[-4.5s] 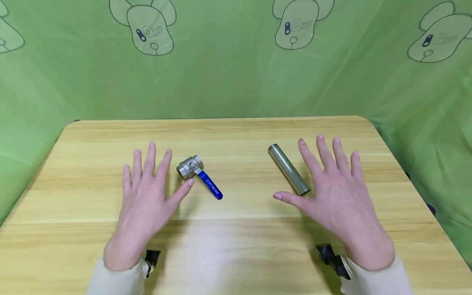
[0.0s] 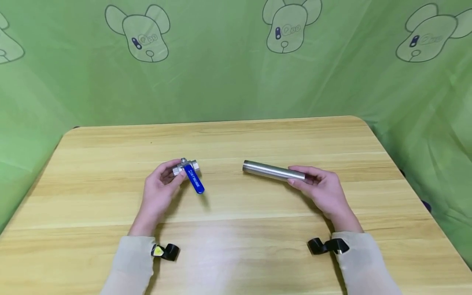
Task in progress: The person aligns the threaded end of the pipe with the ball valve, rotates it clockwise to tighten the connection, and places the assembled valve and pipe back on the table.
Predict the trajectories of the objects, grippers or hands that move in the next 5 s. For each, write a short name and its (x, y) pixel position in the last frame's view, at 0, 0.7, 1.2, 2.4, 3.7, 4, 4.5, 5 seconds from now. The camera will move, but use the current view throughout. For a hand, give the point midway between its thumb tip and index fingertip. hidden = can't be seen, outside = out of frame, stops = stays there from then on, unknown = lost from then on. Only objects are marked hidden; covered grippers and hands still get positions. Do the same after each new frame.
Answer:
metal ball valve with blue handle: (188, 170) (195, 173) (203, 178) (208, 180) (211, 184) stops
threaded steel pipe: (274, 172) (268, 169) (257, 175) stops
left hand: (196, 167) (203, 171) (211, 176) (216, 177) (219, 183) stops
right hand: (300, 175) (296, 172) (287, 174) (284, 174) stops

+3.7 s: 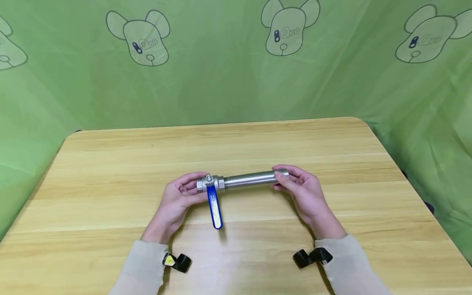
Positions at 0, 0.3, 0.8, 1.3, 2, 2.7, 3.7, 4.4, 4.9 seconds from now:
right hand: (284, 171) (285, 171) (283, 175) (285, 172) (285, 181) (284, 175) (284, 178) (285, 176) (280, 178)

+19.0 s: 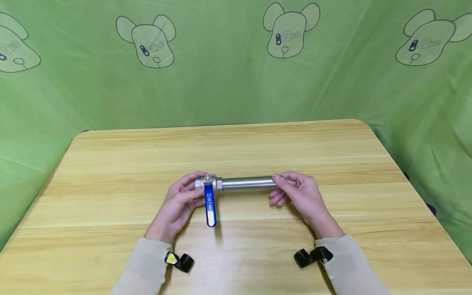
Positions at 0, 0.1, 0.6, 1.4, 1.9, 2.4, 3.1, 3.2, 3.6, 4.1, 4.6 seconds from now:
right hand: (283, 179) (283, 179) (279, 181) (280, 181) (283, 176) (289, 169) (278, 183) (277, 183) (278, 182) (280, 181) (277, 184)

